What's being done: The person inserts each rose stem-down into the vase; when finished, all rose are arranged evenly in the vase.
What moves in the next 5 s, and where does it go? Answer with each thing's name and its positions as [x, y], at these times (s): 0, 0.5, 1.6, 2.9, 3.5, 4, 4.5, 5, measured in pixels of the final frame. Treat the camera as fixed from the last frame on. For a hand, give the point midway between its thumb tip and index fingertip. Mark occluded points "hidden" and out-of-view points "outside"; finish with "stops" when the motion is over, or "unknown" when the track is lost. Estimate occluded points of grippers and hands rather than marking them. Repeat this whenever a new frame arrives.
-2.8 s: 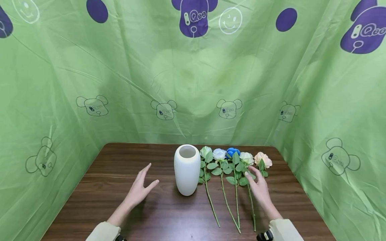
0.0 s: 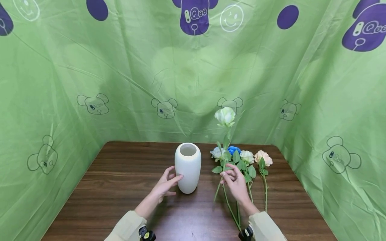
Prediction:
pale green rose: [226, 118] [243, 97] [212, 78] [205, 124] stops
right hand: [224, 170] [227, 155] [196, 141] [208, 150] [225, 160] [223, 182] stops

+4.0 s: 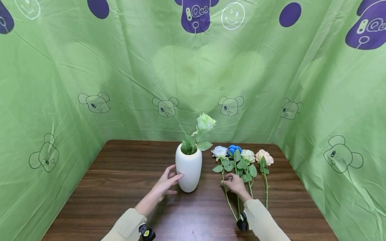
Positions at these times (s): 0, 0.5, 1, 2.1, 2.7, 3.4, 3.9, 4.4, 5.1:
pale blue-white rose: [220, 152] [219, 152] [220, 152] [234, 116] [275, 89] [215, 73] [167, 99] [173, 125] [173, 125]
right hand: [223, 181] [223, 183] [222, 183] [229, 160] [239, 131] [202, 129] [189, 143] [196, 143] [234, 158]

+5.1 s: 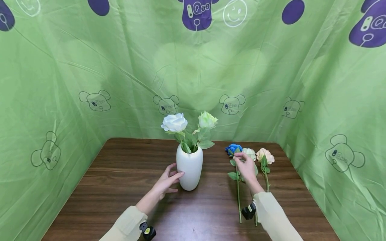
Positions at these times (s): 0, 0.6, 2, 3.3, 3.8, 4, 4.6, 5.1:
deep blue rose: [234, 149] [234, 149] [239, 126] [263, 65] [218, 66] [191, 80] [186, 107] [186, 112]
right hand: [234, 157] [241, 177] [232, 167] [222, 115] [202, 124] [194, 134] [197, 146] [196, 135]

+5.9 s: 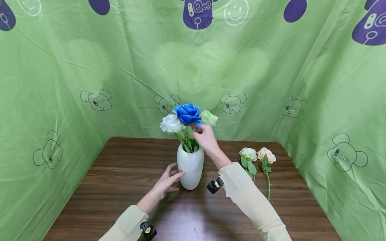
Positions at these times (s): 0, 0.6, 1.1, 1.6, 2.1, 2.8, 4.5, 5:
deep blue rose: [188, 114] [189, 123] stops
cream rose: [249, 154] [249, 154] [249, 154] [249, 154] [249, 154] [248, 154] [259, 100] [276, 82]
right hand: [189, 131] [192, 141] [208, 137] [234, 149] [254, 166] [250, 186] [235, 142] [236, 122]

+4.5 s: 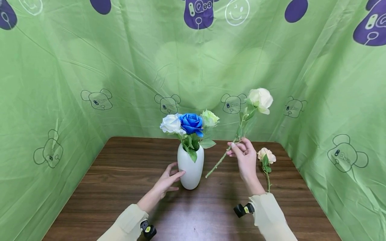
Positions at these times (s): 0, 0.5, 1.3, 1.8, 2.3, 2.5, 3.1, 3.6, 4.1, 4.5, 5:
cream rose: [260, 100] [277, 82] [238, 79] [212, 97] [215, 105] [215, 107] [211, 119] [209, 129] stops
right hand: [236, 142] [237, 122] [210, 129] [199, 143] [203, 135] [205, 127] [200, 134] [198, 144] [211, 146] [238, 152] [262, 165]

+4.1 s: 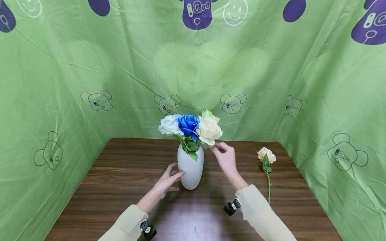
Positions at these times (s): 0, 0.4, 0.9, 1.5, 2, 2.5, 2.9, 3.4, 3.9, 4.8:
peach rose: [267, 155] [267, 155] [267, 155] [267, 155] [267, 154] [263, 138] [254, 123] [244, 103] [228, 81] [214, 68]
right hand: [210, 146] [237, 152] [262, 164] [270, 179] [267, 177] [259, 168] [250, 162] [235, 149] [218, 134] [201, 125]

